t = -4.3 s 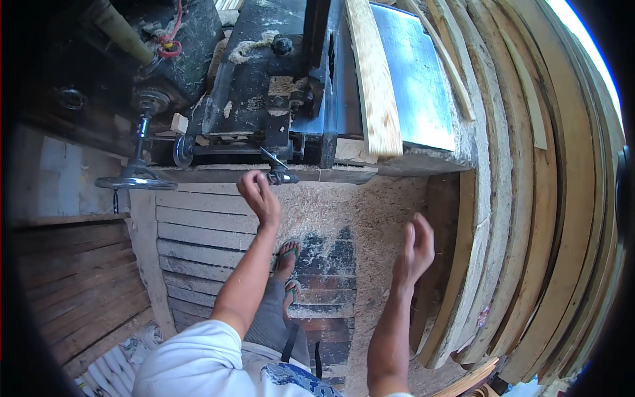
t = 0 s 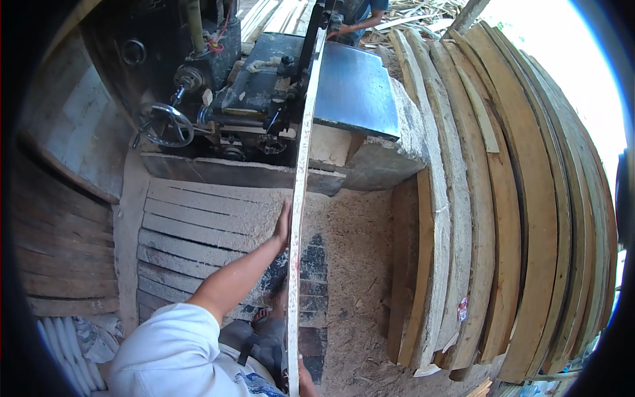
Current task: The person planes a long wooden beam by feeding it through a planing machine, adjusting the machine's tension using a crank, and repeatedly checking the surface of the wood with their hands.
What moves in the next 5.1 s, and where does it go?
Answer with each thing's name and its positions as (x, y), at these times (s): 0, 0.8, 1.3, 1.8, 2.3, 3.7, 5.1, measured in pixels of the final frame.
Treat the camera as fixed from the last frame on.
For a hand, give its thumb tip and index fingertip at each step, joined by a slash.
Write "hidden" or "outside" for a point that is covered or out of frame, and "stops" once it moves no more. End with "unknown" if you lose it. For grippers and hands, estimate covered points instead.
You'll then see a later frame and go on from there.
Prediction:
thin pale wooden plank: (301, 189) (301, 168) (304, 167) (308, 131) (316, 87) hidden hidden
small black crank handle: (271, 146) (271, 146) (271, 146) (271, 146) (271, 146) (256, 150) hidden
left hand: (287, 202)/(307, 214) (285, 191)/(304, 218) (281, 228)/(297, 245) (286, 195)/(308, 198) (296, 146)/(305, 163) (258, 150)/(255, 145) (364, 308)/(359, 301)
right hand: (302, 349)/(284, 359) (306, 355)/(294, 362) (307, 271)/(287, 287) (312, 169)/(310, 175) (314, 120)/(316, 118) (293, 350)/(288, 349) (351, 395)/(345, 395)

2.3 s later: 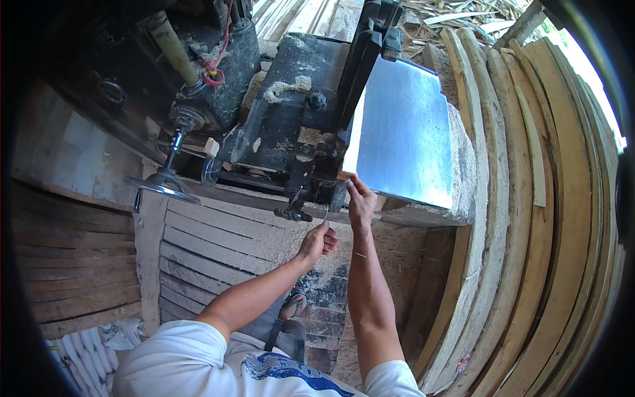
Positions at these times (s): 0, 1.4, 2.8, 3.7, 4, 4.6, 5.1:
long rough wooden beam: hidden hidden (563, 325) (553, 337) (557, 329) (531, 367) (489, 362)
small black crank handle: (293, 213) (279, 213) hidden hidden hidden hidden hidden
left hand: (324, 218)/(333, 233) (279, 208)/(275, 206) (373, 353)/(371, 345) (371, 394)/(368, 391) outside (510, 377)/(517, 379) (456, 386)/(458, 390)
right hand: (348, 183)/(352, 176) (302, 383)/(298, 380) outside outside outside outside outside

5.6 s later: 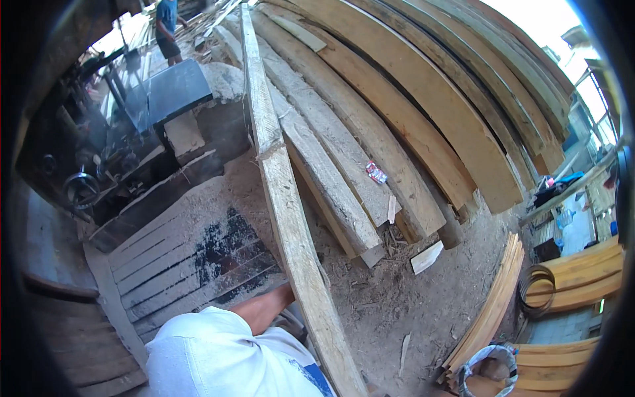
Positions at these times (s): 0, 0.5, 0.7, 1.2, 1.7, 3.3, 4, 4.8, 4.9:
long rough wooden beam: (281, 189) (232, 190) (214, 177) (222, 179) (210, 206) outside outside outside outside
left hand: (306, 270)/(316, 274) (264, 240)/(271, 246) (242, 218)/(248, 221) (265, 273)/(290, 272) (266, 302)/(273, 303) outside outside outside outside
right hand: (370, 357)/(371, 355) (316, 330)/(319, 332) (318, 322)/(321, 327) (304, 277)/(309, 268) (259, 292)/(273, 254) outside outside outside outside

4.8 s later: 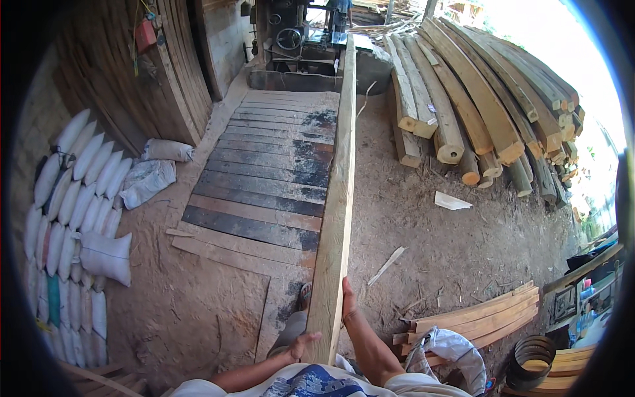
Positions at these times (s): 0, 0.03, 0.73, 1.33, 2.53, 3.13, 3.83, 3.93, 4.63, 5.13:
long rough wooden beam: (340, 184) (341, 184) (342, 161) (334, 166) (316, 206) (318, 185) (322, 163) (322, 157) (324, 125) (330, 91)
left hand: (321, 334)/(329, 333) (319, 332)/(328, 332) (323, 311)/(318, 309) (309, 308)/(320, 306) (296, 353)/(303, 353) (297, 341)/(303, 342) (300, 323)/(305, 323) (301, 317)/(307, 317) (304, 265)/(310, 268) (314, 202)/(319, 208)
right hand: (348, 277)/(327, 277) (346, 277)/(326, 278) (348, 256)/(323, 260) (319, 243)/(336, 234) (307, 292)/(323, 282) (307, 279)/(324, 271) (311, 257)/(326, 250) (311, 251)/(326, 245) (316, 198)/(329, 197) (323, 155)/(333, 158)

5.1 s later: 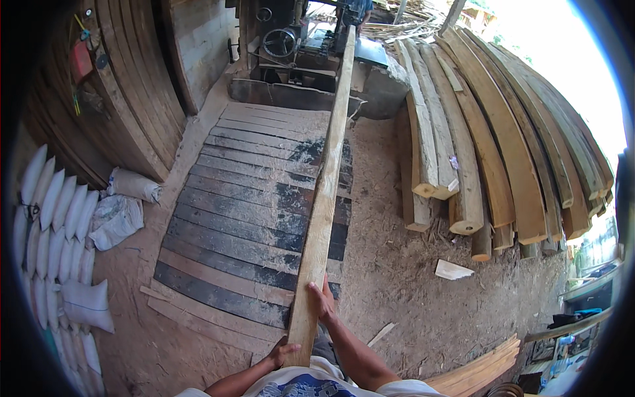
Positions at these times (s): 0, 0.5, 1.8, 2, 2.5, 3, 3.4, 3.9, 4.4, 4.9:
long rough wooden beam: (327, 184) (339, 124) (347, 56) (348, 53) (350, 46) (350, 42) (349, 43) (350, 36) stops
left hand: (297, 347)/(303, 341) (311, 275)/(316, 275) (341, 114)/(344, 122) (343, 101)/(345, 108) (346, 77)/(347, 85) (347, 59)/(349, 67) (343, 71)/(339, 78) (315, 61)/(315, 64) (309, 70)/(313, 71) (322, 59)/(319, 62)
right hand: (310, 284)/(324, 272) (325, 210)/(334, 206) (346, 87)/(348, 92) (347, 81)/(351, 85) (349, 73)/(349, 75) (353, 66)/(354, 68) (355, 57)/(354, 60) (335, 66)/(333, 70) (327, 63)/(331, 69) (364, 101)/(362, 105)

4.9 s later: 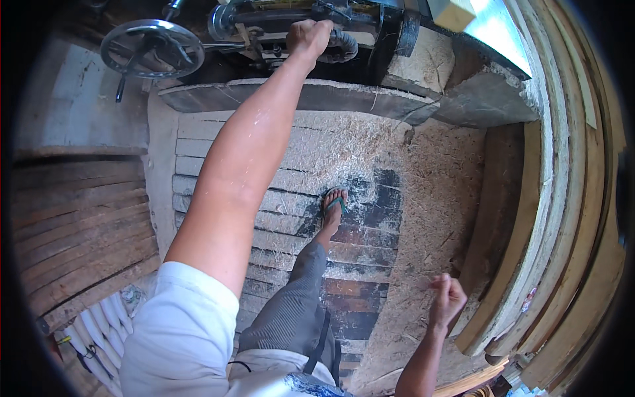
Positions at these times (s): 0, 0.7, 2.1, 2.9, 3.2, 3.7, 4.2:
long rough wooden beam: (451, 12) (466, 97) (389, 318) outside outside outside outside
small black crank handle: (333, 46) (336, 27) (306, 381) hidden hidden hidden hidden
left hand: (327, 27)/(320, 33) (312, 38)/(311, 52) outside/(341, 387) outside outside outside outside
right hand: (446, 274)/(438, 280) (406, 354)/(439, 332) (356, 384)/(362, 361) outside outside outside outside

